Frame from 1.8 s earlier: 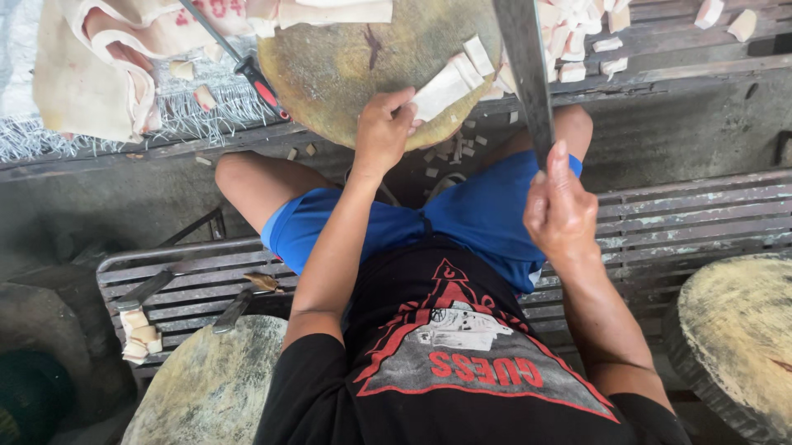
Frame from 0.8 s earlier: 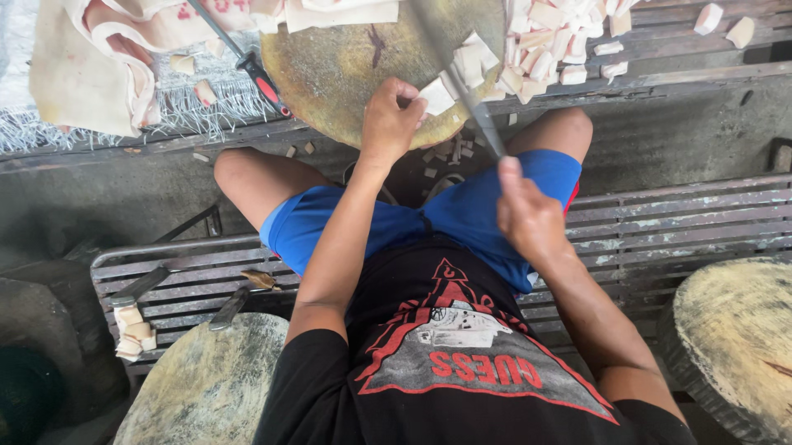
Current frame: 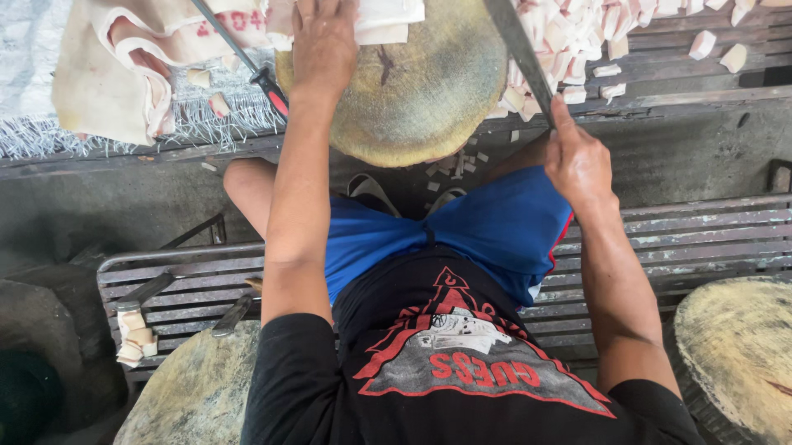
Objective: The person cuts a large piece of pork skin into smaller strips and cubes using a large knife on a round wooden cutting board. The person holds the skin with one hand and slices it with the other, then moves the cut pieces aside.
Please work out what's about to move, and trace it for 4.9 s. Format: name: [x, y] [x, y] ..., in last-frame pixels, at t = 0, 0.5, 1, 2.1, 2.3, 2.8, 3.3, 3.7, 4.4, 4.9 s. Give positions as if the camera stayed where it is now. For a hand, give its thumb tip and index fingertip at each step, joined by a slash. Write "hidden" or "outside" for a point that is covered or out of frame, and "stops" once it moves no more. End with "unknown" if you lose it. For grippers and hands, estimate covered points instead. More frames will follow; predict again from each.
large knife: [526, 62] [552, 61] [548, 90] [490, 85] [529, 88] [471, 105] [455, 103] [443, 104] [469, 108] [507, 70]
pork skin strip: [377, 30] [373, 28] [452, 92] [442, 102] [443, 101] [439, 106] [433, 109] [431, 109] hidden hidden
pork skin strip: [390, 9] [390, 9] [390, 9] [390, 9] [390, 9] [390, 9] [390, 9] [390, 9] [352, 30] [365, 43]
left hand: [346, 34]/outside [346, 18]/[343, 3] [417, 114]/[452, 84] [408, 135]/[413, 117] [402, 134]/[413, 118] [401, 137]/[412, 118] [405, 133]/[414, 116] [406, 132]/[415, 116] [342, 76]/[346, 36] [350, 69]/[338, 41]
right hand: [553, 143]/[555, 99] [568, 131]/[579, 90] [552, 172]/[571, 129] [533, 188]/[537, 148] [536, 187]/[545, 148] [516, 193]/[518, 154] [510, 197]/[510, 157] [506, 205]/[500, 164] [514, 208]/[515, 170] [540, 164]/[544, 124]

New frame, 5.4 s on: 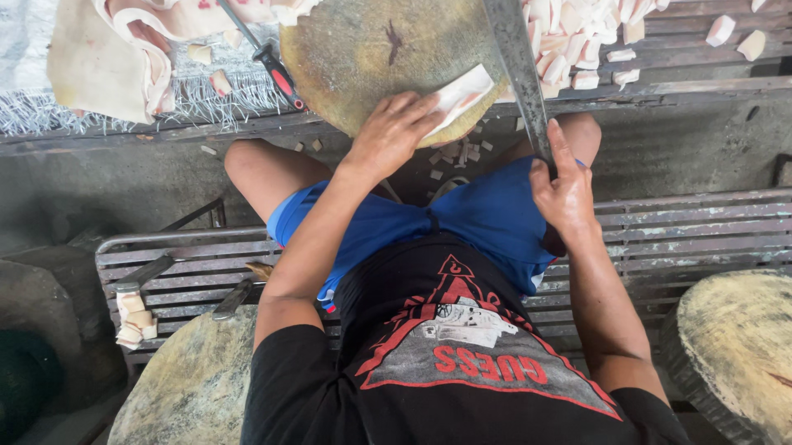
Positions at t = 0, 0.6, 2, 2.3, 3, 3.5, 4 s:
large knife: [525, 84] [498, 79] [529, 92] [459, 101] [487, 94] [518, 33] outside
pork skin strip: [455, 96] [439, 106] [437, 108] [439, 111] [429, 110] hidden hidden
left hand: [418, 131]/[440, 110] [393, 140]/[406, 123] [408, 128]/[418, 114] [412, 128]/[421, 116] [413, 124]/[416, 114] [438, 124]/[435, 122] outside
right hand: [544, 161]/[554, 119] [537, 183]/[543, 143] [543, 186]/[559, 153] [513, 193]/[510, 151] [525, 194]/[528, 157] [561, 116]/[559, 76] [570, 60]/[593, 3]

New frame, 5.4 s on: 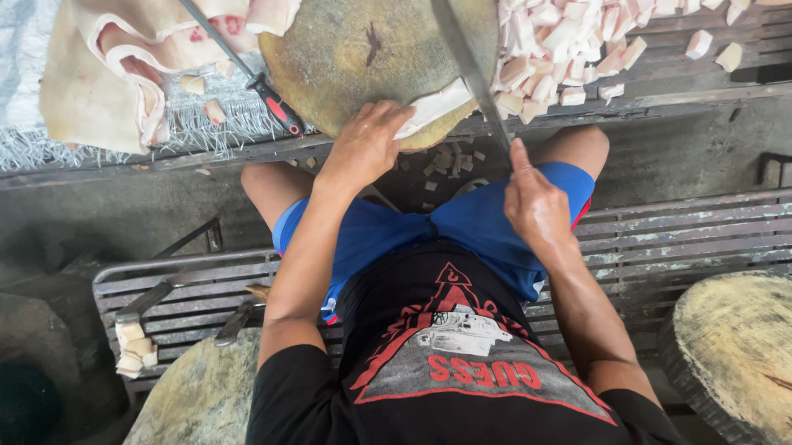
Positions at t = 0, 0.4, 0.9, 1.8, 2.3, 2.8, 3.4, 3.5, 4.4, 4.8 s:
large knife: [475, 80] [479, 80] [496, 83] [472, 97] [430, 106] [494, 45] [499, 54] [500, 59] [471, 91] [514, 88]
pork skin strip: [433, 106] [420, 111] [414, 112] [407, 122] hidden hidden hidden hidden hidden hidden
pork skin strip: hidden hidden hidden hidden hidden hidden [405, 32] [420, 75] [419, 120] [419, 118]
left hand: [394, 140]/[410, 108] [389, 147]/[392, 130] [380, 149]/[391, 136] [388, 145]/[391, 144] [320, 76]/[329, 56] unknown
right hand: [518, 177]/[523, 136] [517, 179]/[522, 139] [521, 186]/[533, 148] [504, 197]/[508, 160] [500, 209]/[494, 170] [532, 142]/[537, 102] [528, 144]/[536, 102] [527, 148]/[538, 104] [509, 193]/[514, 152] [520, 189]/[530, 152]

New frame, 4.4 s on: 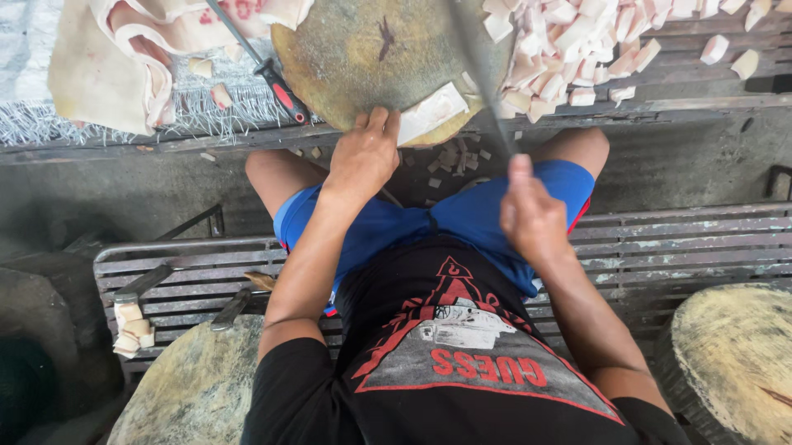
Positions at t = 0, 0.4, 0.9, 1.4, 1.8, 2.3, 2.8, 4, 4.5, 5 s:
large knife: [483, 87] [527, 85] [504, 87] [451, 94] [451, 96] [424, 106] [438, 110] outside outside outside
large pork skin sheet: [101, 72] [101, 72] [101, 72] [101, 72] [101, 72] [101, 72] [101, 72] [65, 63] [125, 69] hidden
left hand: [390, 147]/[392, 113] [404, 143]/[405, 112] [405, 135]/[400, 115] [408, 123]/[406, 114] [411, 118]/[408, 111] [399, 124]/[394, 113] [356, 97]/[341, 76] outside outside/[146, 6] unknown
right hand: [516, 191]/[524, 150] [527, 187]/[540, 150] [517, 191]/[530, 157] [506, 195]/[508, 154] [502, 200]/[502, 159] [494, 203]/[490, 165] [507, 193]/[499, 155] [378, 59]/[376, 6] [300, 53]/[286, 5] [343, 29]/outside

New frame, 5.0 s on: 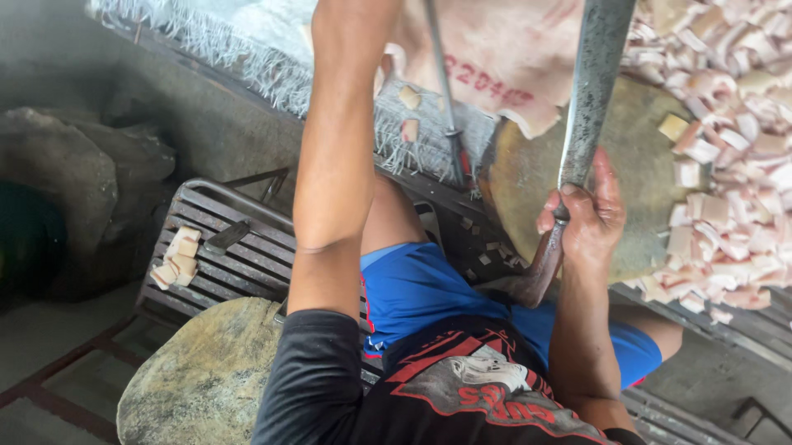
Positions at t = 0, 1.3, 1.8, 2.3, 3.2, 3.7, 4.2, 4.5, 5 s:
large knife: [588, 105] outside outside outside [647, 272] [640, 268] [662, 273] [612, 264] [641, 275]
large pork skin sheet: hidden outside [726, 217] [700, 226] [643, 245] [662, 251] [670, 249] [665, 244] [663, 247]
right hand: [568, 191]/[595, 147] [762, 369]/outside [752, 371]/outside outside [627, 360]/[654, 336] [624, 353]/[650, 328] [633, 359]/[665, 340] [614, 367]/[639, 344] [648, 382]/[682, 379]

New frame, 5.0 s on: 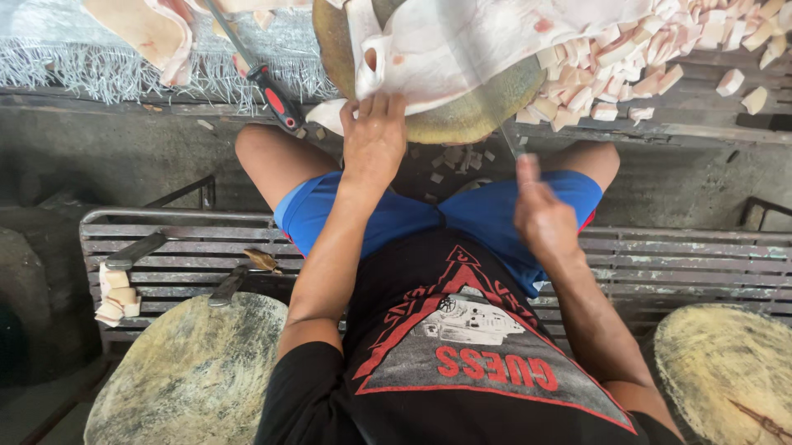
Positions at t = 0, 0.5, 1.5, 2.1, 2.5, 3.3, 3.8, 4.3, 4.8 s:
large knife: [485, 89] [476, 80] [492, 98] [476, 106] [500, 93] [577, 99] [587, 100] [588, 99] [616, 103]
large pork skin sheet: [483, 43] [488, 47] [503, 47] [531, 43] [531, 43] [531, 43] [531, 30] [527, 38] [538, 36]
pork skin offcut with hole: hidden hidden hidden [402, 100] [413, 90] [465, 1] outside stops
left hand: [394, 115]/[398, 102] [396, 141]/[398, 133] [391, 144]/[397, 136] [382, 115]/[388, 104] [381, 128]/[386, 119] unknown
right hand: [545, 197]/[557, 172] [513, 178]/[522, 141] [532, 199]/[542, 160] [525, 204]/[529, 163] [530, 204]/[544, 168] [562, 207]/[590, 173] [565, 203]/[596, 168] [565, 202]/[597, 168] [578, 196]/[615, 163]

